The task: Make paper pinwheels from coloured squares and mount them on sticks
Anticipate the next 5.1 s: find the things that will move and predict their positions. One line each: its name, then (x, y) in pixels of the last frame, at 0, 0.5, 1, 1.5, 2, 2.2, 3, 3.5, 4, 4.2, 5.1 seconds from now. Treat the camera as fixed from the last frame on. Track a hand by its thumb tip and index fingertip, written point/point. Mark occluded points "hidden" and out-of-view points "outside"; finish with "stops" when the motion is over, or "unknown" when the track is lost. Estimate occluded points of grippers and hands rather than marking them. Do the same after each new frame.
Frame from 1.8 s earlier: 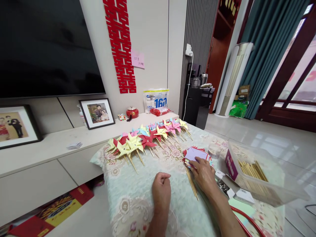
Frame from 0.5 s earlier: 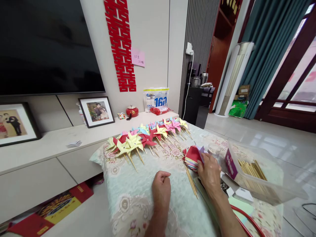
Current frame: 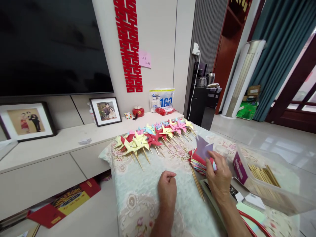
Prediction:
lilac paper square: (203, 149) (184, 164) (175, 169) (171, 179) (175, 177) (176, 177) (175, 178) (176, 177) (174, 177) (174, 177) (173, 179)
left hand: (174, 179)/(174, 177) (175, 173)/(173, 172) (172, 167)/(173, 166) (161, 190)/(165, 174) (169, 178)/(171, 173) (169, 176)/(169, 171) (168, 180)/(173, 178) (175, 181)/(175, 177) (172, 182)/(164, 169) (171, 182)/(162, 169) (163, 183)/(158, 171)
right hand: (209, 159)/(207, 153) (194, 163)/(196, 152) (187, 172)/(179, 163) (182, 180)/(174, 175) (182, 177)/(179, 166) (182, 177)/(180, 166) (182, 181)/(178, 177) (180, 180)/(178, 176) (179, 180)/(178, 176) (178, 182)/(178, 174) (181, 184)/(179, 172)

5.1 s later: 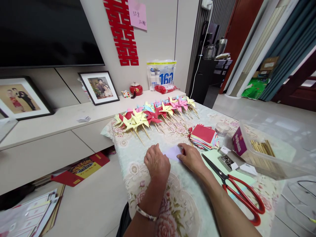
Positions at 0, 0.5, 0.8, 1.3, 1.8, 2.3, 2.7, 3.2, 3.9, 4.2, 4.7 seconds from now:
lilac paper square: (172, 152) (175, 146) (172, 147) (173, 155) (174, 152) (174, 154) (175, 157) (176, 158) (170, 149) stops
left hand: (162, 155)/(158, 145) (162, 151)/(156, 143) (170, 149)/(161, 143) (172, 152)/(159, 141) (175, 153)/(172, 151) (173, 153)/(173, 151) (174, 152)/(174, 151) (174, 151)/(172, 150) (172, 152)/(169, 149) (169, 150)/(166, 145) (168, 149)/(164, 144)
right hand: (179, 156)/(177, 146) (178, 148)/(179, 142) (175, 150)/(175, 144) (176, 149)/(177, 140) (177, 151)/(176, 146) (177, 152)/(176, 149) (179, 153)/(177, 150) (178, 153)/(176, 150) (174, 152)/(174, 142) (174, 153)/(173, 145) (175, 152)/(173, 146)

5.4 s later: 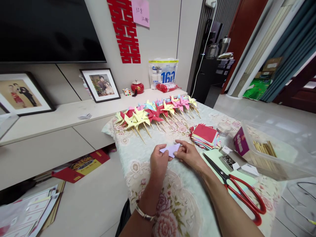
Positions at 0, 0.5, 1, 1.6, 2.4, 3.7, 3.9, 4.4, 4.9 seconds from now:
lilac paper square: (171, 149) (172, 152) (171, 152) (172, 153) (171, 153) (171, 152) (170, 150) (170, 142) (166, 149)
left hand: (168, 150)/(167, 146) (166, 154)/(168, 151) (168, 155)/(168, 152) (168, 157)/(167, 151) (167, 157)/(166, 151) (168, 154)/(168, 149) (166, 150)/(165, 145) (161, 143)/(165, 144) (165, 148)/(165, 145)
right hand: (174, 153)/(174, 141) (176, 155)/(174, 144) (175, 156)/(174, 144) (175, 159)/(174, 140) (175, 159)/(174, 140) (175, 151)/(173, 147) (177, 149)/(176, 148) (177, 147)/(177, 145) (176, 154)/(170, 155)

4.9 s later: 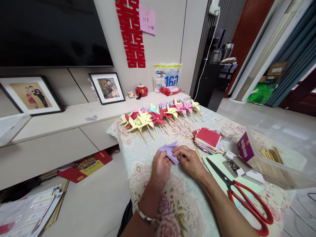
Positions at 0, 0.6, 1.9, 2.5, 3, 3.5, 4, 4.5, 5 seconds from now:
lilac paper square: (169, 151) (171, 153) (177, 160) (176, 165) (180, 170) (181, 178) (182, 180) (184, 181) (181, 181)
left hand: (168, 151)/(168, 147) (173, 155)/(173, 146) (181, 154)/(176, 146) (180, 157)/(176, 147) (184, 175)/(180, 168) (182, 182)/(175, 173) (184, 187)/(177, 173) (180, 190)/(179, 171) (177, 184)/(179, 182)
right hand: (179, 157)/(173, 158) (177, 153)/(174, 146) (177, 157)/(176, 145) (178, 164)/(175, 146) (183, 172)/(182, 151) (185, 181)/(182, 170) (188, 182)/(183, 168) (189, 181)/(186, 171) (193, 177)/(189, 170)

